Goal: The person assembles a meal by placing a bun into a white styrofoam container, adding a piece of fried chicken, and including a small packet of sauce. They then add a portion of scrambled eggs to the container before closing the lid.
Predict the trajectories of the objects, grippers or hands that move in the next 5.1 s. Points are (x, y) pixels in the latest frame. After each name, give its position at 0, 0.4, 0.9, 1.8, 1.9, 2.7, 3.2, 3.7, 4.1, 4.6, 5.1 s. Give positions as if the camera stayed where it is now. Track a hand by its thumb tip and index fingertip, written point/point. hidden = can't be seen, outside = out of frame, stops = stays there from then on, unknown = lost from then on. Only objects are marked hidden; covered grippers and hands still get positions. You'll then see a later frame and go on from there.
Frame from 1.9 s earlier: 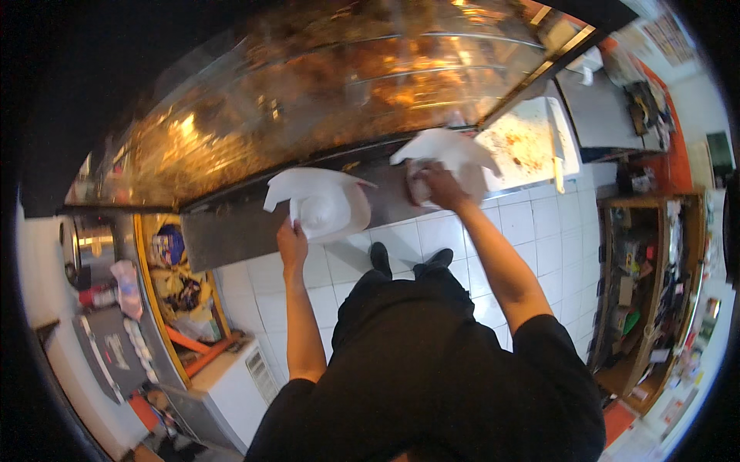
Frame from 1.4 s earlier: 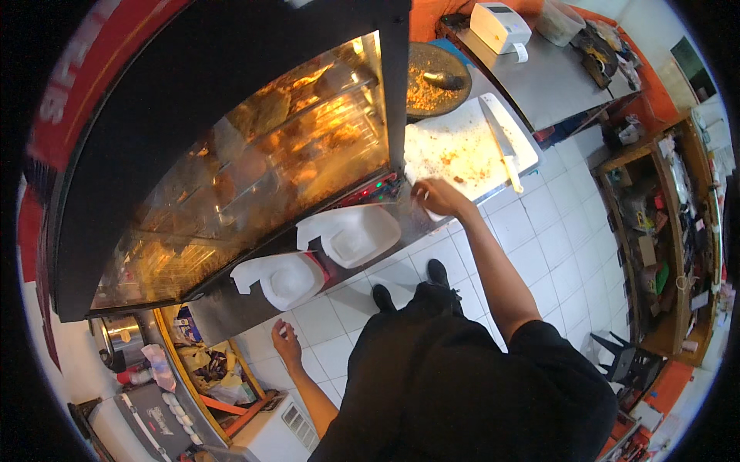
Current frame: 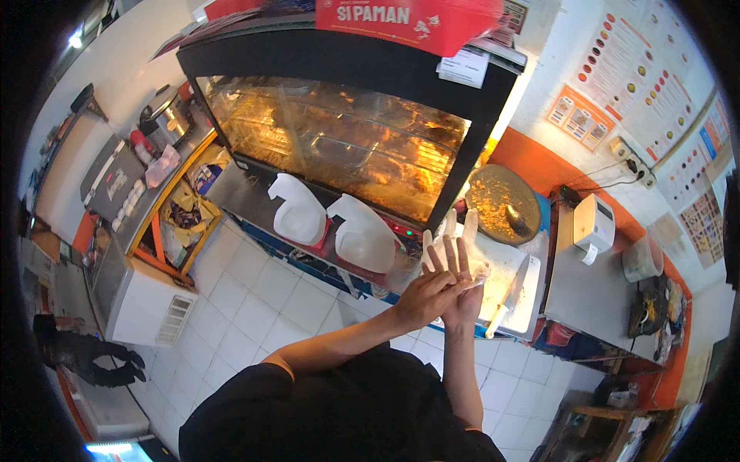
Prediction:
sliding glass warmer door: (391, 156) (391, 156) (395, 144) (288, 127) stops
fried chicken piece: hidden hidden hidden (377, 143) (375, 142) (377, 249) (380, 257) stops
fried chicken piece: hidden hidden hidden hidden hidden hidden (390, 142) (330, 217) (319, 225) stops
left hand: (455, 296)/(468, 280) (450, 295)/(450, 288) (442, 199)/(453, 183) (285, 199)/(282, 173) (272, 216)/(272, 192) (275, 245)/(282, 228) (267, 258)/(272, 242) (261, 266)/(263, 251) (295, 268)/(301, 249) (442, 319)/(456, 296) (487, 261)/(489, 252)
right hand: (482, 263)/(461, 241) (474, 253)/(445, 236) (499, 269)/(490, 257) (369, 140)/(382, 132) (369, 142)/(382, 131) (373, 254)/(381, 242) (365, 142)/(379, 131) (321, 218)/(324, 194) (320, 238)/(325, 227) (486, 300)/(490, 298) (480, 301)/(508, 292)

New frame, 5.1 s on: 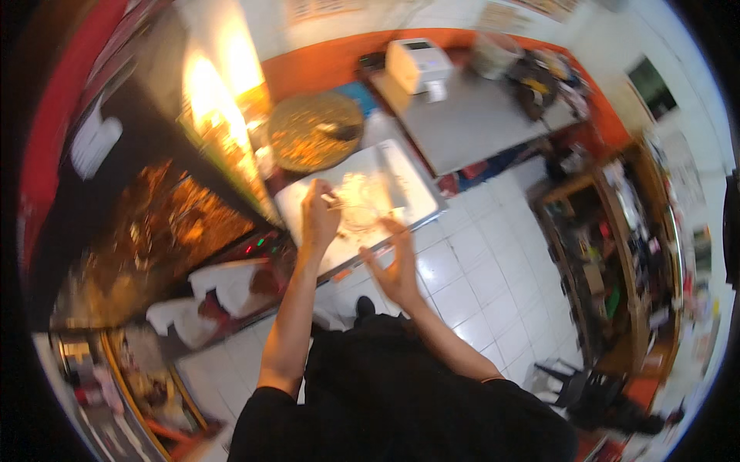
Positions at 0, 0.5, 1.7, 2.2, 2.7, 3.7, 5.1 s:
white and red paper meal box: (191, 321) (191, 321) (191, 321) (206, 309) (217, 313) (463, 157) (491, 108)
white and red paper meal box: (243, 286) (243, 286) (243, 286) (256, 277) (269, 276) (541, 188) (515, 101)
sliding glass warmer door: (109, 284) (109, 284) (169, 222) (198, 198) (198, 198) hidden hidden
fried chicken piece: (265, 283) (265, 283) (265, 283) (266, 279) (281, 274) (546, 199) (514, 108)
fried chicken piece: (212, 308) (212, 308) (212, 308) (223, 301) (232, 309) (473, 168) (499, 107)
white paper order slip: (96, 141) (96, 141) (132, 141) (302, 279) (319, 290) (552, 229) (533, 124)
left hand: (342, 200)/(335, 193) (137, 297)/(122, 299) (197, 263)/(175, 240) (186, 316)/(187, 319) (195, 330)/(196, 328) (439, 150)/(435, 151) (522, 123)/(523, 120)
right hand: (367, 247)/(383, 215) (316, 186)/(313, 153) (177, 140)/(180, 97) (296, 273)/(299, 266) (303, 262)/(308, 266) (555, 209)/(549, 216) (527, 131)/(522, 122)

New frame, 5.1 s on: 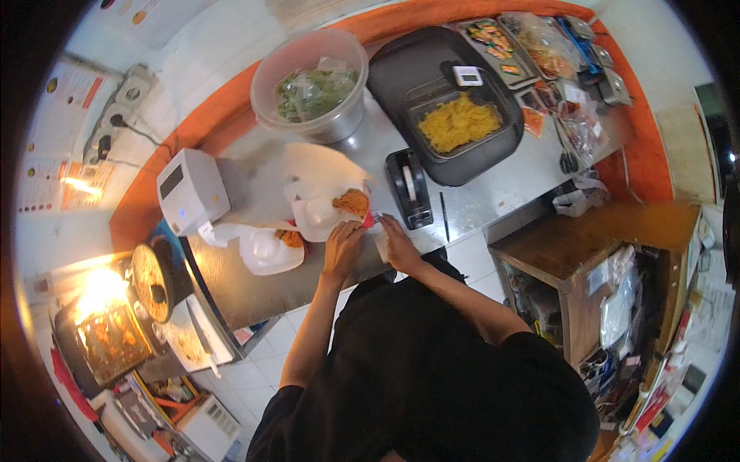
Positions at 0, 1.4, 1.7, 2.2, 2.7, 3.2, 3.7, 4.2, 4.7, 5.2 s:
plastic bag of sauce packets: (546, 49) (525, 48) (526, 62) (529, 62) (550, 43) (558, 46) (545, 64) (541, 69) (541, 67) (545, 52)
orange sauce packet: hidden hidden hidden hidden hidden hidden (599, 84) (599, 96) (612, 108) (605, 100)
left hand: (359, 240)/(364, 231) (467, 200)/(460, 184) (479, 188)/(473, 171) (481, 181)/(475, 165) (533, 116)/(535, 101) (533, 40)/(536, 33) (529, 55)/(527, 54) (531, 61)/(528, 59) (532, 60)/(529, 58) (543, 15)/(538, 11)
right hand: (384, 238)/(381, 217) (534, 56)/(528, 51) (536, 59)/(538, 60) (541, 61)/(539, 61) (564, 42)/(566, 39) (579, 48)/(578, 43) (604, 88)/(604, 84) (605, 101)/(605, 97) (617, 112)/(618, 108) (611, 104)/(611, 95)

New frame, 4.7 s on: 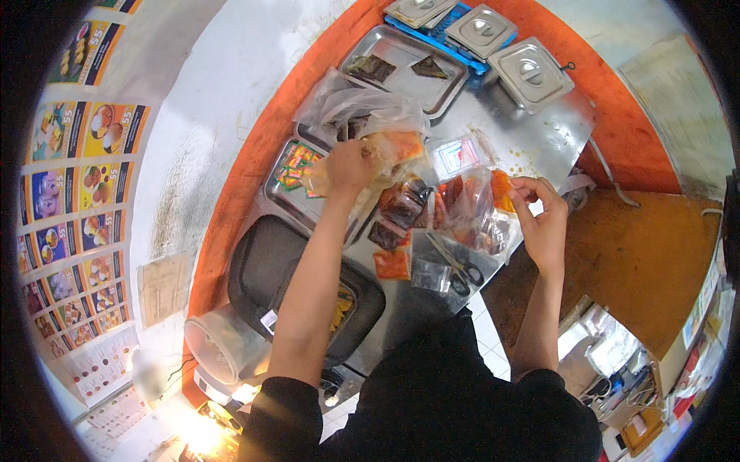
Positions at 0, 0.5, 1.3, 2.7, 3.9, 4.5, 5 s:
white and red paper meal box: (281, 387) (281, 387) (281, 387) (299, 361) (298, 360) (298, 363) (297, 366)
fried chicken piece: hidden hidden (283, 391) (303, 359) (303, 355) (302, 358) (303, 362)
plastic bag of sauce packets: (382, 156) (361, 151) stops
orange sauce packet: (503, 191) (462, 222) (284, 388) (312, 363) stops
orange sauce packet: hidden (248, 229) (272, 406) hidden hidden hidden (272, 416)
left hand: (365, 155)/(363, 150) (242, 255)/(236, 245) (274, 413)/(273, 411) (280, 363)/(279, 360) (287, 360)/(283, 357) (287, 364)/(283, 361) (282, 366)/(281, 365)
right hand: (515, 194)/(517, 181) (474, 230)/(471, 210) (286, 391)/(281, 386) (313, 365)/(320, 360) (310, 365)/(313, 360) stops

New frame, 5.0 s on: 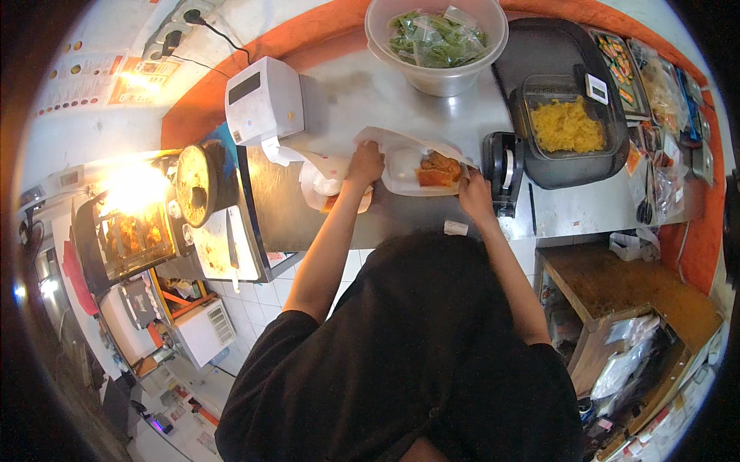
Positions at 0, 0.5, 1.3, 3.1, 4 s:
small bag of green vegetables: hidden hidden (438, 44) (335, 194) (335, 195)
dark transparent food cover lid: (562, 102) (562, 102) (562, 102) (562, 102) (552, 79)
left hand: (381, 155)/(375, 155) (388, 152)/(379, 153) (403, 208)/(402, 184) (335, 217)/(330, 205) (465, 237)/(461, 215)
right hand: (463, 176)/(465, 165) (461, 175)/(462, 154) (428, 47)/(427, 29) (530, 184)/(530, 175) (575, 163)/(560, 160)

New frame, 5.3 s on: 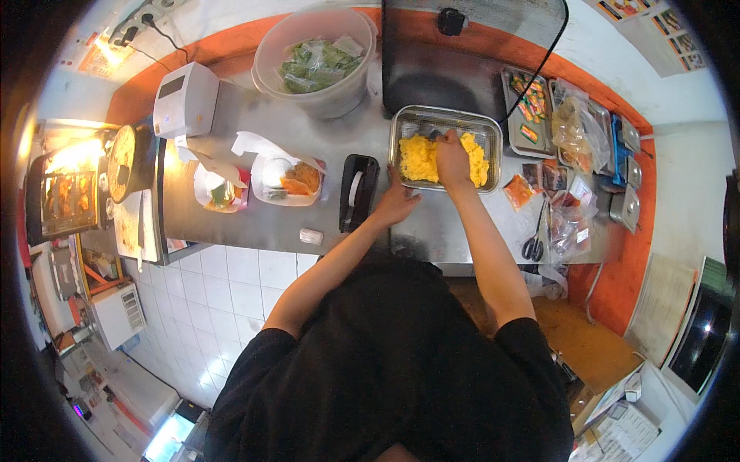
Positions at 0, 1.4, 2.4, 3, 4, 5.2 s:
small dark serving scoop: (439, 139) (442, 157) (431, 172) (449, 170) (309, 160) (419, 164)
scrambled egg portion: hidden hidden hidden (434, 169) (295, 167) (295, 167)
left hand: (420, 194)/(386, 163) (417, 202)/(394, 166) (417, 202)/(406, 167) (417, 205)/(408, 171) (290, 251)/(297, 243) (411, 203)/(395, 168)
right hand: (441, 148)/(438, 140) (452, 172)/(452, 166) (439, 172)/(439, 167) (459, 173)/(459, 169) (318, 188)/(311, 171) (421, 172)/(420, 167)

